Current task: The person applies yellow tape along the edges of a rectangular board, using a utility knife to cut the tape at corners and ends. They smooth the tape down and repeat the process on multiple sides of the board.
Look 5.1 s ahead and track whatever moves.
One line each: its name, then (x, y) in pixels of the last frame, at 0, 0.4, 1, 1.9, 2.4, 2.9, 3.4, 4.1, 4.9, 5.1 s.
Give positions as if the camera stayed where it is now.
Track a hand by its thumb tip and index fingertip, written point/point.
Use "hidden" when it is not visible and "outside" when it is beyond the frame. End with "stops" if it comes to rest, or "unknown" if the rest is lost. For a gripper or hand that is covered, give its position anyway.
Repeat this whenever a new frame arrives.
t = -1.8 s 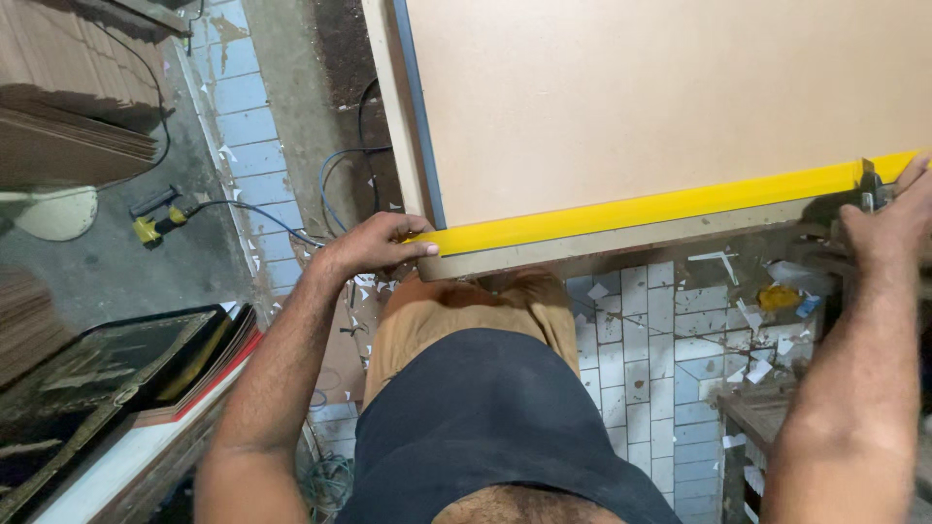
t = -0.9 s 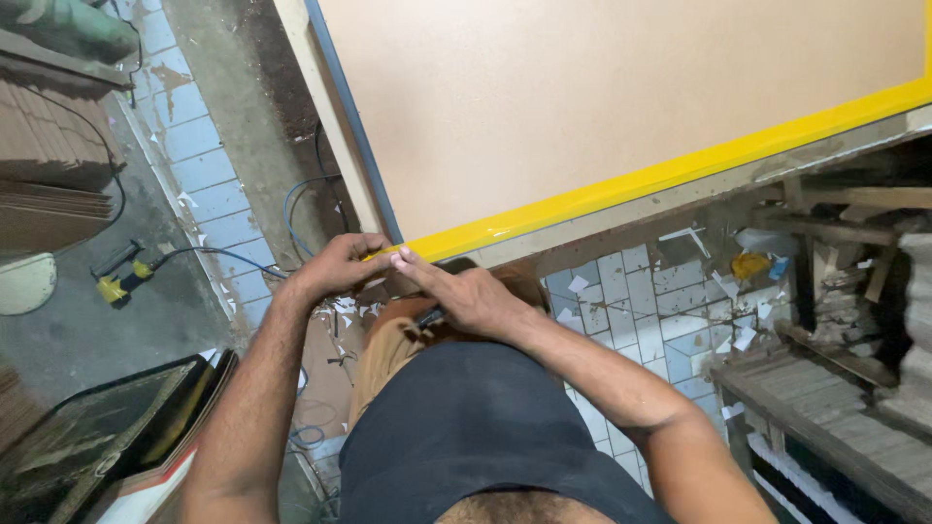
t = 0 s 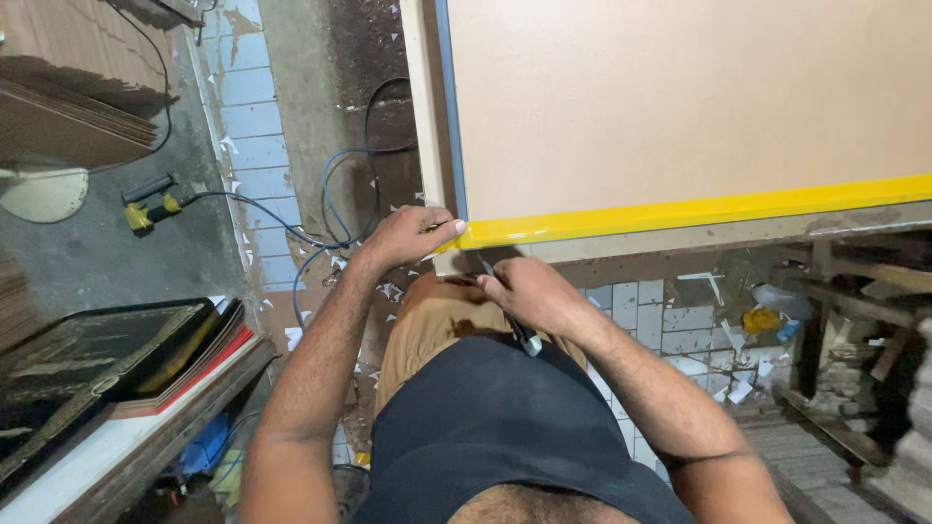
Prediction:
yellow tape roll: (434, 237) (451, 233) (520, 170) outside outside outside outside outside outside outside
black utility knife: (510, 309) (496, 213) (559, 141) (612, 107) stops
left hand: (461, 226)/(448, 235) (462, 227)/(451, 227) (537, 168)/(528, 161) outside outside outside outside outside outside outside
right hand: (479, 271)/(502, 285) (471, 235)/(509, 220) (570, 149)/(583, 135) outside outside outside outside outside outside outside

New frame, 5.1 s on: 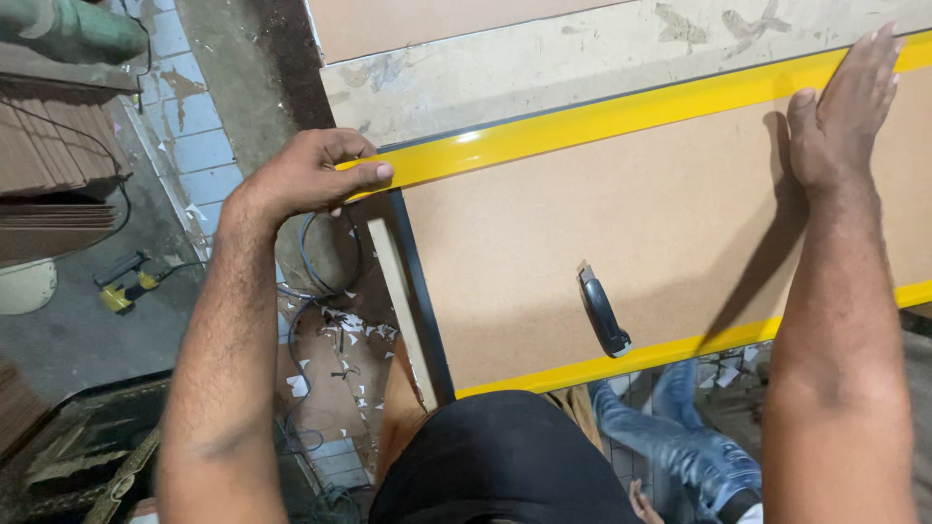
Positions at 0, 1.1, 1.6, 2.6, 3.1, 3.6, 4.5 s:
yellow tape roll: (347, 175) (344, 172) (357, 173) (355, 169) (368, 179) (407, 393) (420, 399)
black utility knife: (603, 310) (603, 310) (566, 304) (409, 180) (439, 138) (477, 209) (503, 229)
left hand: (386, 174)/(372, 181) (382, 157)/(368, 169) (381, 160)/(372, 162) (382, 151)/(373, 151) (364, 176)/(355, 184) (406, 381)/(397, 376) (427, 392)/(420, 375)
right hand: (796, 92)/(865, 33) (349, 249)/(404, 141) (537, 312)/(575, 287) (385, 201)/(407, 175) (389, 155)/(444, 135) (446, 241)/(479, 205) (357, 194)/(371, 190)

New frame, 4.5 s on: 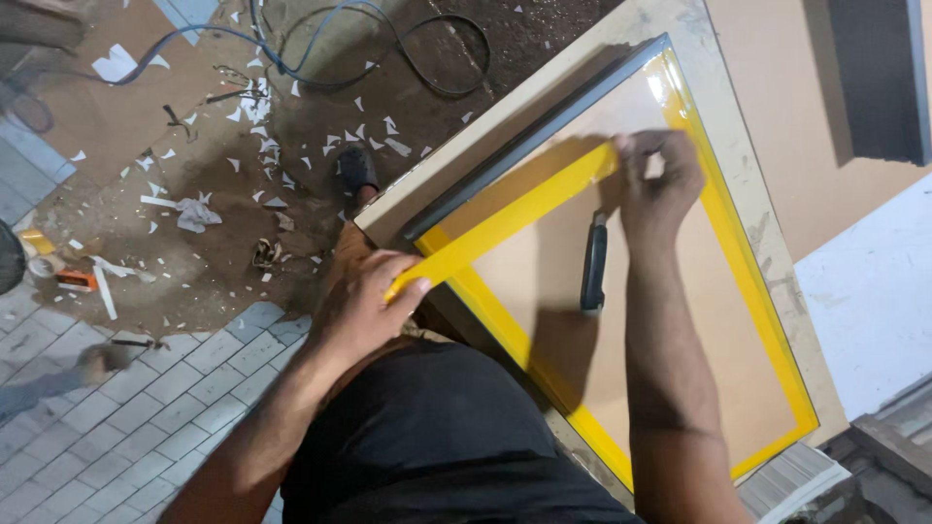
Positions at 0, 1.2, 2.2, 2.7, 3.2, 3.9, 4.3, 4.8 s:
yellow tape roll: (396, 284) (390, 275) (403, 270) (415, 270) (426, 264) (405, 219) (370, 174) (376, 170)
black utility knife: (594, 262) (594, 262) (594, 262) (489, 275) (458, 267) (457, 258) (458, 251) (467, 246)
left hand: (421, 287)/(413, 268) (409, 253)/(410, 259) (419, 249)/(413, 252) (426, 247)/(422, 253) (434, 242)/(432, 242) (413, 209)/(403, 207) (398, 196)/(373, 155) (394, 211)/(384, 155)
right hand: (618, 139)/(630, 151) (663, 46)/(692, 38) (471, 244)/(548, 195) (481, 286)/(490, 266) (446, 287)/(447, 253) (459, 290)/(455, 252) (437, 266)/(444, 247) (450, 252)/(453, 242)

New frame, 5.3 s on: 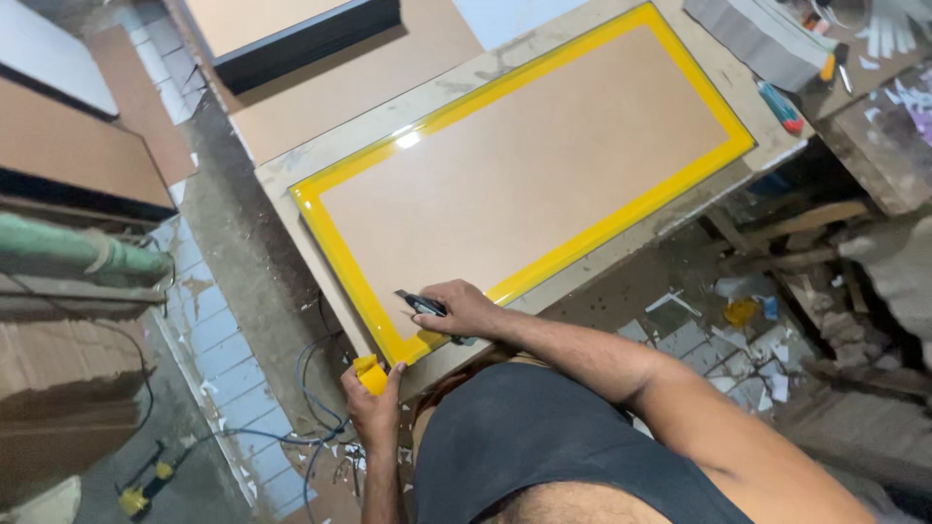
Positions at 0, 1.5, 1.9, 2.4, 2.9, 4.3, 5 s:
rectangular framed board: (524, 182) (524, 182) (516, 169) (489, 179) (478, 195) (476, 231) (476, 231)
yellow tape roll: (370, 376) hidden (292, 409) (283, 412) (297, 413) (310, 326) (310, 161)
black utility knife: (428, 307) (331, 97) stops
right hand: (420, 322)/(428, 310) (685, 181)/(695, 157) (702, 181)/(713, 169) (696, 180)/(702, 167) (688, 187)/(688, 173) (491, 138)/(488, 121) (680, 244)/(686, 229)

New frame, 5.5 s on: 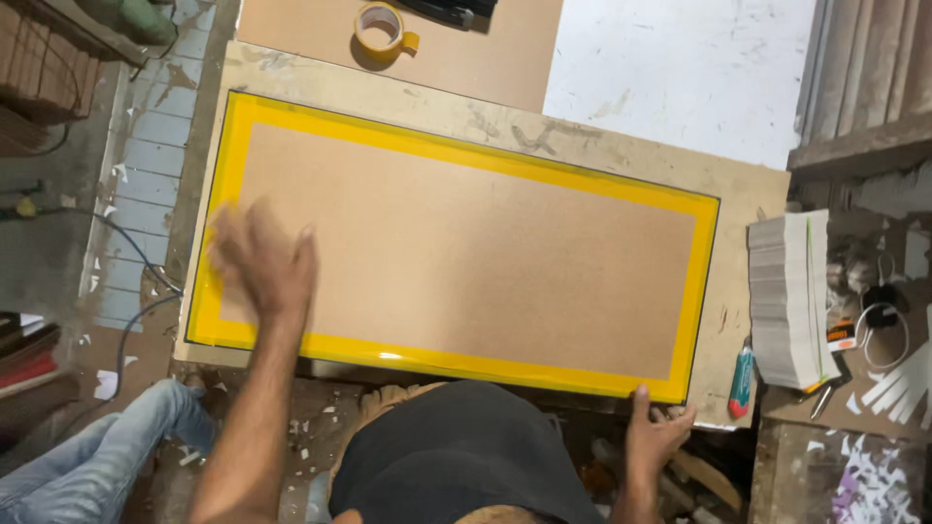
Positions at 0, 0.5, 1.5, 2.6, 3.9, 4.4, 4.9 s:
rectangular framed board: (459, 245) (492, 254) (508, 185) (648, 221) stops
long bundle of white cards with green band: (791, 298) (791, 298) (791, 298) (876, 291) (892, 302) (910, 307) (925, 311)
left hand: (314, 237)/(257, 206) (318, 321)/(287, 316) (353, 252)/(357, 261) (870, 349)/(855, 296) (870, 351)/(839, 299) (875, 345)/(862, 301) (877, 340)/(874, 311)
right hand: (639, 391)/(687, 402) (643, 372)/(636, 376) (683, 351)/(682, 357) (853, 362)/(900, 340) (891, 363)/(919, 342) (905, 362)/outside (920, 367)/outside

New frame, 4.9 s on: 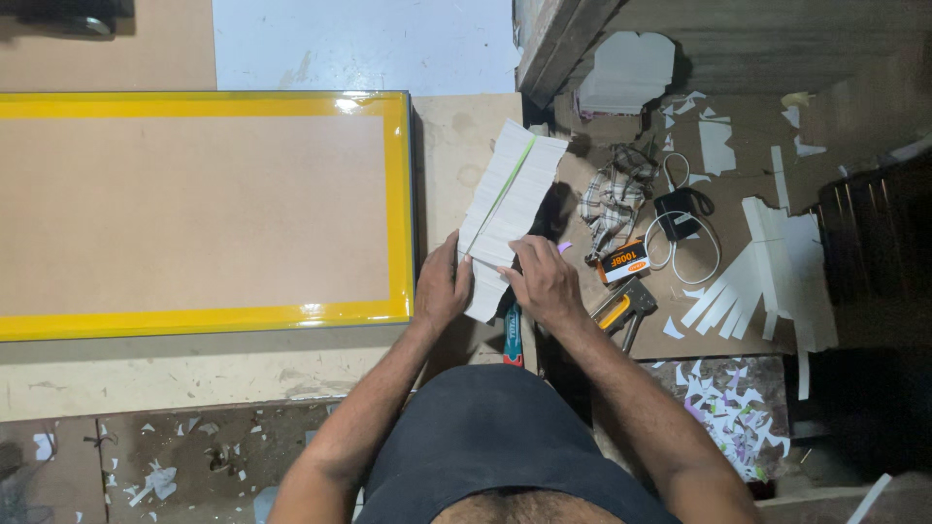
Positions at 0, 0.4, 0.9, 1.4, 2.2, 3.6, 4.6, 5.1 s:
long bundle of white cards with green band: (507, 215) (506, 213) (505, 211) (506, 204) (495, 203) (461, 217) (535, 206) (525, 202)
small stack of white cards: hidden hidden (492, 246) (490, 240) (569, 233) (419, 362) (356, 335) (341, 320)
left hand: (468, 259)/(457, 231) (460, 253)/(460, 234) (469, 258)/(458, 234) (469, 260)/(454, 229) (448, 241)/(448, 231) (435, 377)/(432, 270) (369, 325)/(358, 279) (357, 315)/(338, 270)
right hand: (506, 272)/(518, 247) (514, 272)/(526, 244) (508, 267)/(520, 240) (496, 263)/(515, 231) (608, 234)/(604, 219) (423, 428)/(426, 327) (524, 192)/(533, 195) (556, 173)/(554, 175)

